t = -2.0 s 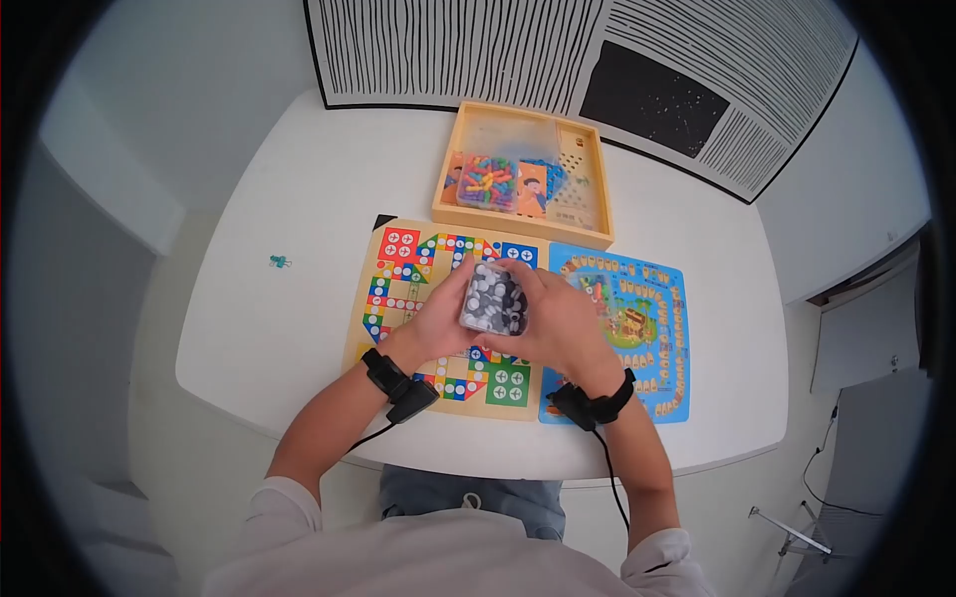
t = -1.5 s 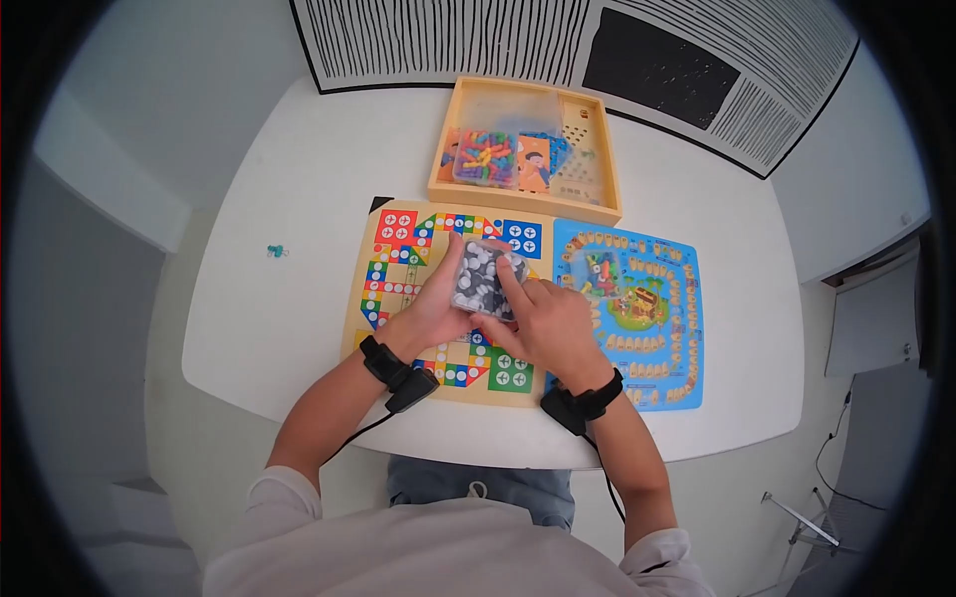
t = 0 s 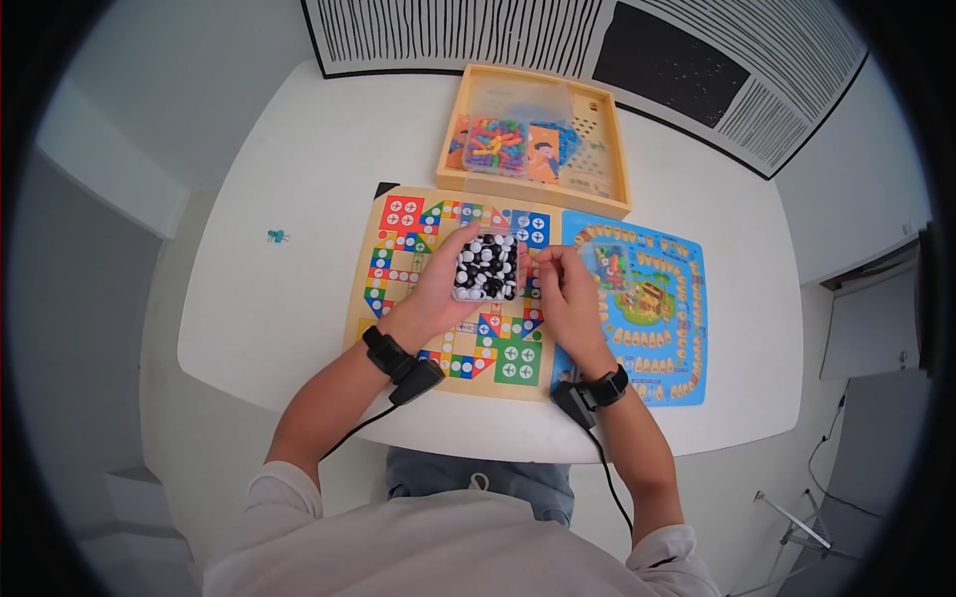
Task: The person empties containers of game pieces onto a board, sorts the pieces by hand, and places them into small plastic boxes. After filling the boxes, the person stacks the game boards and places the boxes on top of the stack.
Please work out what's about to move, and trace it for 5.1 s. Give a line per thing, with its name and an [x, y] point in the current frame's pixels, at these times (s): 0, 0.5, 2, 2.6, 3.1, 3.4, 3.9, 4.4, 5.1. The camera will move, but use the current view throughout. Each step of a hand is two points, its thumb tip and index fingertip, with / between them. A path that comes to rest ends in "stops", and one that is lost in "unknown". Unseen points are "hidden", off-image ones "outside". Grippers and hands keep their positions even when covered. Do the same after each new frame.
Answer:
small clear plastic box for black and white pieces: [487, 267] [481, 251] [490, 251] [485, 238] [486, 227] [473, 222] [420, 206] [378, 204] [373, 210]
small clear plastic box for colored pawns and dice: [609, 267] [609, 267] [609, 267] [609, 267] [609, 267] [609, 267] hidden hidden [585, 271]
bunch of black and white game pieces: [487, 267] [481, 253] [497, 255] [499, 264] [493, 266] [498, 264] [491, 261] [501, 254] [501, 254]
left hand: [473, 223]/[510, 227] [457, 209]/[493, 215] [471, 207]/[502, 198] [504, 225]/[496, 192] [497, 223]/[490, 189] [483, 218]/[483, 188] [379, 174]/[419, 173] [361, 192]/[367, 177] [351, 186]/[371, 165]
right hand: [546, 265]/[539, 260] [520, 271]/[523, 239] [501, 262]/[508, 222] [495, 271]/[504, 225] [494, 274]/[507, 228] [515, 284]/[512, 231] [480, 353]/[485, 293] [544, 314]/[560, 238] [569, 296]/[586, 240]

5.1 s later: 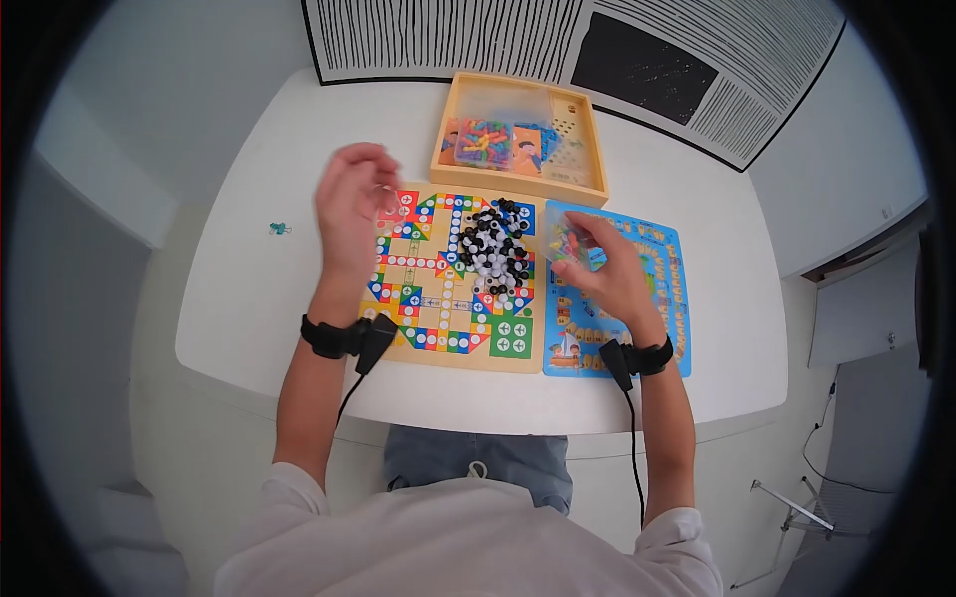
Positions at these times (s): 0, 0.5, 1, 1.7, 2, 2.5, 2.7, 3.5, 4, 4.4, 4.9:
small clear plastic box for colored pawns and dice: [568, 245] [525, 248] [538, 285] [522, 272] [531, 279] [521, 293] [505, 248] [467, 228] [483, 219] [460, 217] [504, 254]
left hand: [362, 165]/[379, 150] [493, 225]/[525, 225] [505, 263]/[539, 266] [493, 260]/[531, 257] [499, 263]/[539, 264] [496, 258]/[557, 268] [482, 227]/[523, 231] [463, 204]/[470, 200] [487, 217]/[475, 194] [442, 197]/[459, 186] [470, 226]/[519, 238]
right hand: [554, 268]/[568, 220] [523, 280]/[532, 233] [529, 318]/[532, 259] [527, 300]/[525, 254] [538, 288]/[536, 250] [576, 236]/[556, 235] [570, 236]/[558, 228] [491, 282]/[517, 221] [485, 301]/[506, 230] [495, 295]/[518, 224] [509, 312]/[518, 239]

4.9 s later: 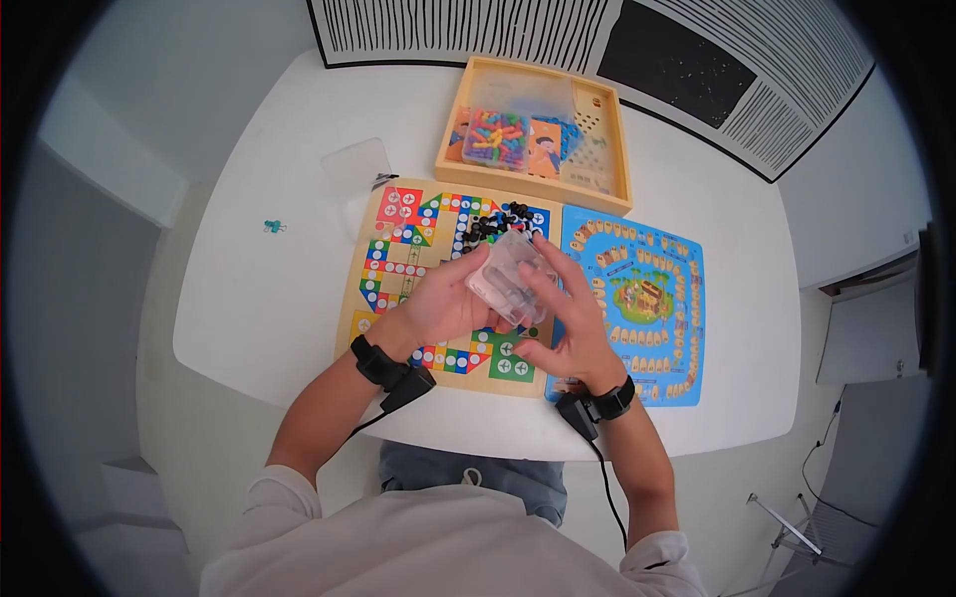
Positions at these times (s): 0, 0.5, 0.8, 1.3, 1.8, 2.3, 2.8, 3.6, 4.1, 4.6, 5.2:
small clear plastic box for black and white pieces: [364, 206] [364, 206] [364, 206] [364, 206] [364, 206] [339, 208] [329, 196] [295, 198] stops
small clear plastic box for colored pawns and dice: [509, 279] [616, 251] [681, 250] [680, 228] [596, 251] [422, 252] [394, 207] [343, 196] stops
larger clear plastic box for colorful pegs: [496, 139] [496, 139] [496, 139] [496, 139] [496, 139] [496, 139] [496, 139] [496, 139] [499, 134] [508, 120] [460, 245]
bunch of colorful pegs: [496, 139] [496, 139] [496, 139] [496, 139] [496, 139] [496, 139] [496, 139] [496, 139] [498, 127] [500, 115] [454, 249]
left hand: [474, 240]/[529, 254] [472, 229]/[534, 252] [445, 223]/[488, 220] [437, 216]/[451, 212] [377, 251]/[325, 153] [335, 236]/[312, 150] [323, 226]/[338, 150] [287, 229]/[289, 187] [325, 237]/[315, 180] [389, 321]/[384, 262] [392, 208]/[473, 199]
right hand: [512, 343]/[526, 263] [606, 260]/[627, 225] [669, 250]/[708, 238] [667, 246]/[707, 205] [583, 286]/[608, 209] [441, 279]/[426, 212] [401, 231]/[397, 191] [358, 219]/[343, 197] [449, 148]/[476, 113] [464, 132]/[505, 104] [468, 312]/[478, 250]

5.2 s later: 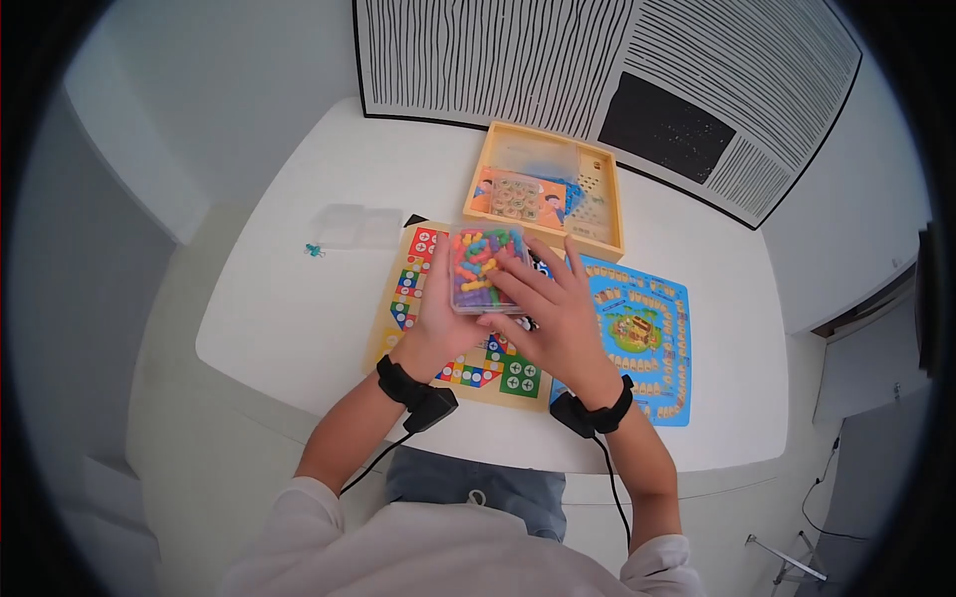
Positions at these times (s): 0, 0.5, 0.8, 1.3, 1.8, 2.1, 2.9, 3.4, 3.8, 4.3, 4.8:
larger clear plastic box for colorful pegs: [487, 269] [506, 285] [506, 292] [510, 292] [512, 299] [512, 309] [462, 265] [467, 270] [480, 268] [475, 267] [466, 254]
bunch of colorful pegs: [484, 269] [506, 285] [506, 291] [510, 291] [512, 298] [509, 312] [463, 265] [472, 270] [498, 279] [493, 292] [487, 288]
left hand: [437, 234]/[499, 234] [460, 248]/[518, 258] [459, 255]/[526, 271] [465, 260]/[527, 271] [468, 262]/[534, 272] [473, 264]/[529, 273] [432, 226]/[483, 233] [451, 223]/[479, 238] [478, 230]/[481, 243] [488, 241]/[467, 239] [471, 229]/[460, 221]
right hand: [492, 319]/[504, 267] [512, 321]/[523, 294] [523, 325]/[531, 299] [528, 324]/[535, 296] [509, 335]/[530, 306] [525, 323]/[548, 293] [539, 294]/[558, 263] [506, 288]/[527, 250] [496, 299]/[518, 252] [491, 305]/[514, 256] [488, 312]/[513, 257]

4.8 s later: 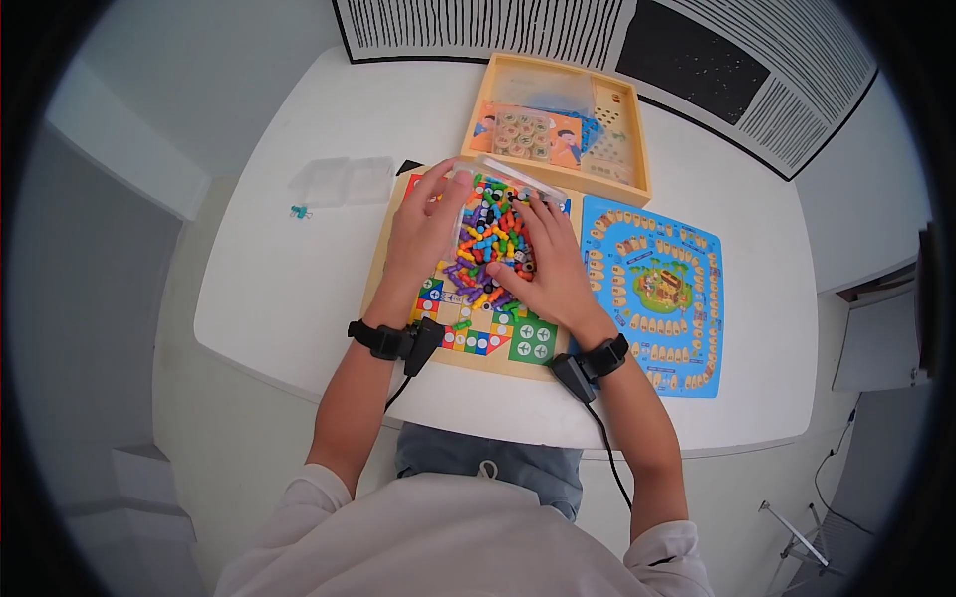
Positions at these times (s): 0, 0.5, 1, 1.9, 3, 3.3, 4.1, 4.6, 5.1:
larger clear plastic box for colorful pegs: [462, 204] [403, 193] [400, 160] [410, 179] [402, 181] stops
clear plastic box of round wooden chess pieces: [523, 134] [523, 134] [523, 134] [523, 134] [523, 134] [521, 134] [569, 147] [583, 240] [587, 238]
left hand: [464, 175]/[456, 165] [357, 157]/[396, 158] [352, 123]/[398, 141] [419, 157]/[423, 140] [432, 188]/[427, 146] [421, 198]/[419, 169] [432, 183]/[454, 189] [531, 254]/[534, 232] [547, 206]/[609, 210]
right hand: [493, 269]/[520, 204] [462, 396]/[439, 355] [485, 330]/[491, 301] [507, 311]/[512, 264] [586, 163]/[601, 149] [517, 136]/[561, 115] [557, 141]/[588, 122] [607, 228]/[582, 199] [576, 278]/[601, 228]

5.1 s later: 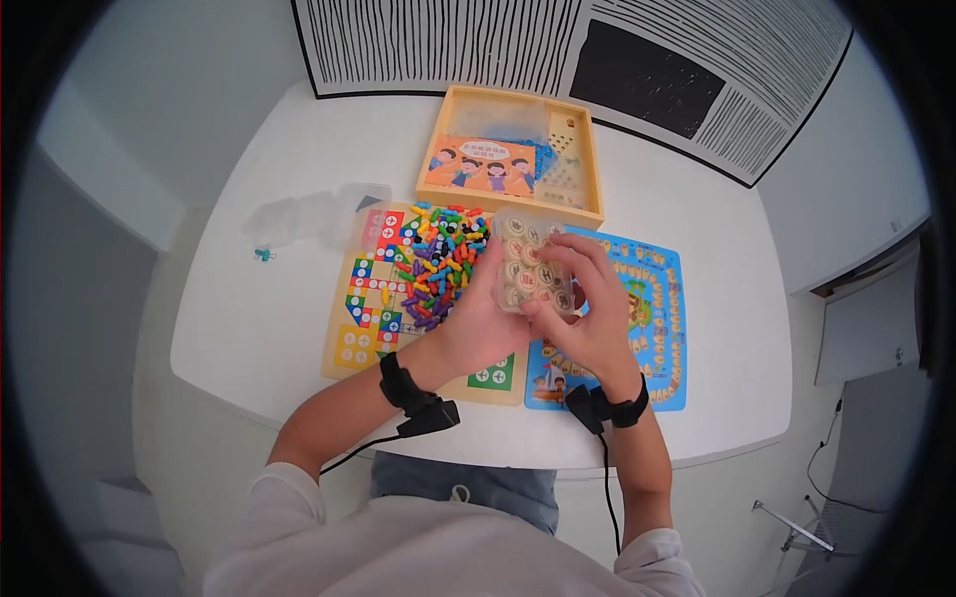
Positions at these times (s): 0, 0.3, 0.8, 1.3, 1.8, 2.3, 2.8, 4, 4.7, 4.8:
clear plastic box of round wooden chess pieces: [533, 264] [510, 264] [497, 275] [494, 281] [498, 284] [494, 276] [463, 245] [457, 245] [488, 270] [490, 274]
left hand: [492, 236]/[555, 236] [456, 234]/[530, 235] [451, 243]/[531, 257] [460, 264]/[519, 251] unknown
right hand: [523, 304]/[545, 254] [520, 314]/[530, 281] [520, 316]/[535, 283] [530, 313]/[542, 284] [533, 315]/[546, 286] [564, 366]/[579, 354] [469, 420]/[490, 397] [530, 247]/[535, 237] [508, 303]/[521, 275] [518, 291]/[529, 266]

